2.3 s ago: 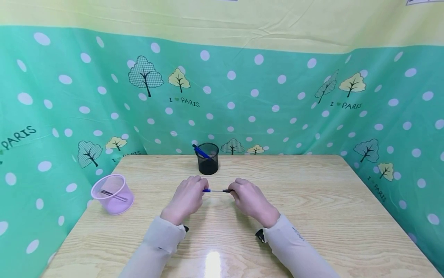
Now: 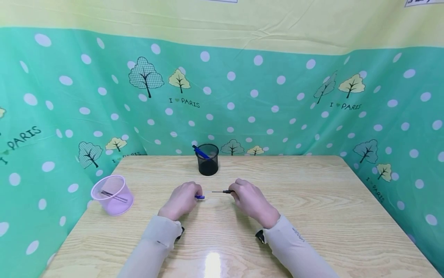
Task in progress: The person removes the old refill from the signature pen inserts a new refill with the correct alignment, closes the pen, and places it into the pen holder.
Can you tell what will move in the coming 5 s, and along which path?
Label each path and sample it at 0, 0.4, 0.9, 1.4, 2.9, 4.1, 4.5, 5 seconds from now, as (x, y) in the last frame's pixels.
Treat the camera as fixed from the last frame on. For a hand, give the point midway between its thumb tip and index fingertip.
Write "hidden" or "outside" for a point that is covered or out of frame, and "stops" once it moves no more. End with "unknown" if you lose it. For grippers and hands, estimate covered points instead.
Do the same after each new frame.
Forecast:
blue pen barrel: (199, 197) (199, 201) (198, 201) (199, 201) hidden hidden hidden (178, 203)
left hand: (193, 199) (193, 203) (192, 204) (192, 203) (210, 195) (212, 197) (214, 197) (216, 199)

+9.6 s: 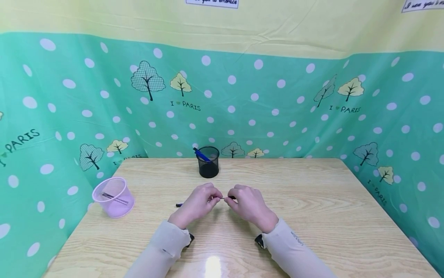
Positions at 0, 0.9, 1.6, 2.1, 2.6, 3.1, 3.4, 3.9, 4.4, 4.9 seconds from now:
thin pen refill: (223, 198) (223, 198) (222, 196) (221, 196) (222, 198) (222, 198) (221, 197) (220, 195) (218, 194) (214, 193)
left hand: (219, 200) (217, 200) (215, 199) (214, 199) (216, 200) (216, 200) (215, 199) (212, 198) (210, 197) (205, 195)

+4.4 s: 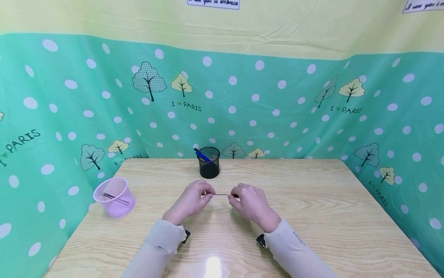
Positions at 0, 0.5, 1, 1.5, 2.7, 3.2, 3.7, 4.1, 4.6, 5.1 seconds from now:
thin pen refill: (219, 195) (214, 194) (212, 195) (210, 194) (209, 197) (208, 197) (208, 197) (207, 198) stops
left hand: (210, 197) (206, 196) (204, 197) (203, 196) (198, 199) (198, 199) (198, 199) (198, 199) (194, 196) (185, 197)

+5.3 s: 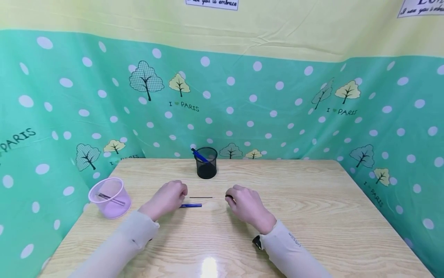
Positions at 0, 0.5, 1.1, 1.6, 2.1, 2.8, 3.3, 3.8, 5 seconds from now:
left hand: (180, 197) (170, 198) (154, 196) (139, 192) (119, 190) (98, 192) (99, 194) unknown

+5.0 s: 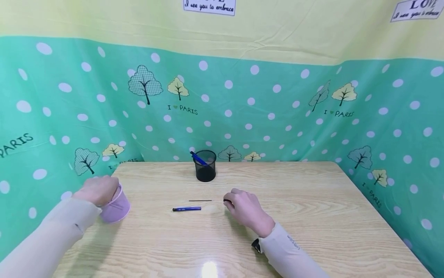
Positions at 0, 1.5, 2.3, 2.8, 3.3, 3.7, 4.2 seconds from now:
thin pen refill: hidden hidden hidden (125, 176) (140, 177) (155, 183) (165, 189)

